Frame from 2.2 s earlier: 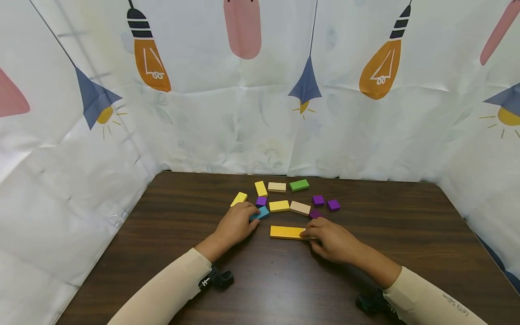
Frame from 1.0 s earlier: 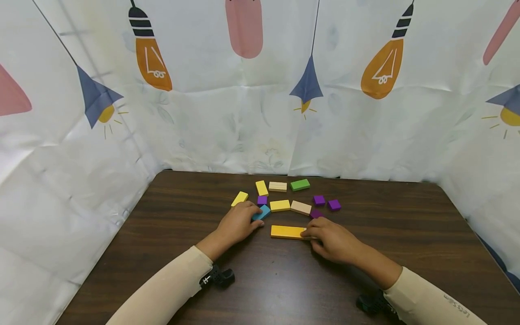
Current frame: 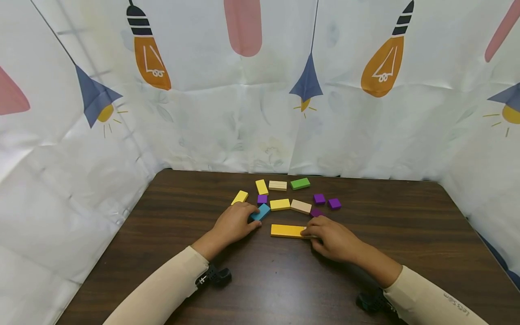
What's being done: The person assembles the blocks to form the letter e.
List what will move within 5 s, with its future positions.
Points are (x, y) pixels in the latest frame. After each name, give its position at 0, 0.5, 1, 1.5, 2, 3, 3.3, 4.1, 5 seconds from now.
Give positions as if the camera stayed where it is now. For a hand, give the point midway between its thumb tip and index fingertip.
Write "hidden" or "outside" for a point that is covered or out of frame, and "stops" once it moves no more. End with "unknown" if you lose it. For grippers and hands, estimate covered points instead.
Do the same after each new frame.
yellow rectangular block: (240, 198) (240, 198) (240, 198) (240, 198) (240, 201) (238, 202) (239, 206) (244, 219) (244, 229)
left hand: (248, 220) (247, 221) (247, 222) (247, 221) (235, 203) (226, 205) (227, 211) (231, 223) (230, 234)

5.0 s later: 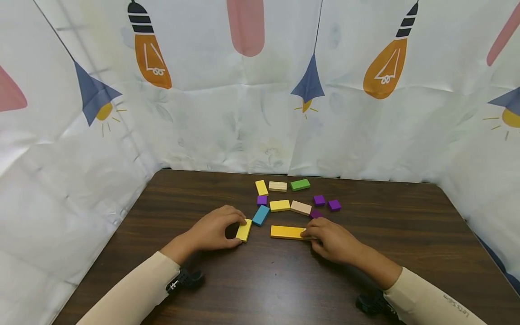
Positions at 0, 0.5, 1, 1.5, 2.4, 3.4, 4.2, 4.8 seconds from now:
yellow rectangular block: (244, 230) (251, 237) stops
left hand: (230, 235) (237, 243) (240, 244) (244, 240) (250, 233) (249, 233) (242, 243) (244, 220)

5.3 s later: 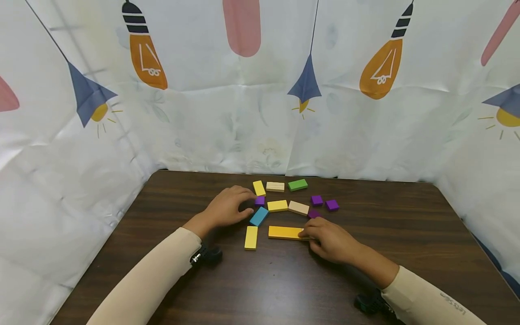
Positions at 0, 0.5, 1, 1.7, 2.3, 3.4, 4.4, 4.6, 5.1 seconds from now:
purple square block: (260, 201) (260, 201) (252, 202) (250, 204) (248, 207) (262, 226) (263, 232) stops
left hand: (242, 206) (242, 205) (235, 207) (234, 208) (234, 211) (248, 230) (250, 235) stops

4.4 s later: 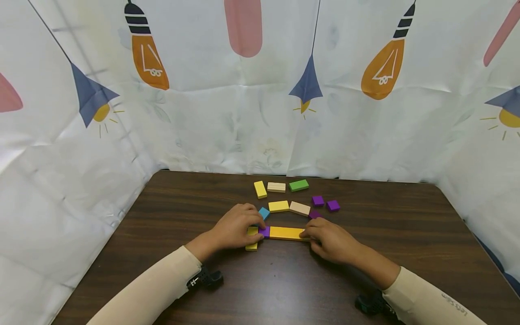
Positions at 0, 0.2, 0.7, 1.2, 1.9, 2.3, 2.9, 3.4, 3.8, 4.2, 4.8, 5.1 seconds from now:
yellow rectangular block: (260, 190) (260, 190) (260, 190) (260, 190) (260, 190) (260, 190) (260, 190) (261, 190) (261, 190) (258, 191) (253, 197) (254, 203)
left hand: (251, 236) (252, 236) (253, 235) (244, 233) (242, 228) (243, 208) (243, 195) (247, 193) (248, 193) (244, 194) (238, 201) (240, 208)

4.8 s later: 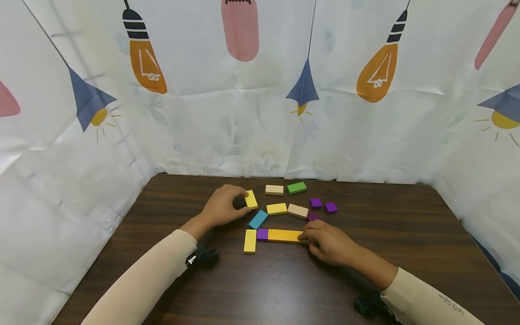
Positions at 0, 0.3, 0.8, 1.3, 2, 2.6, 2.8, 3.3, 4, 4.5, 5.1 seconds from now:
yellow rectangular block: (251, 200) (252, 206) (254, 217) (255, 230) (255, 243) (256, 254) (256, 258) (256, 266) stops
left hand: (236, 204) (238, 211) (238, 223) (239, 237) (239, 251) (240, 263) (239, 267) (240, 274) stops

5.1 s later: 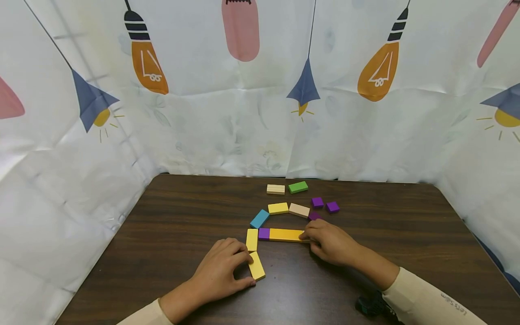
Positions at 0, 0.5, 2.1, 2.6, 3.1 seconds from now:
left hand: (241, 277) (251, 251) (268, 243) stops

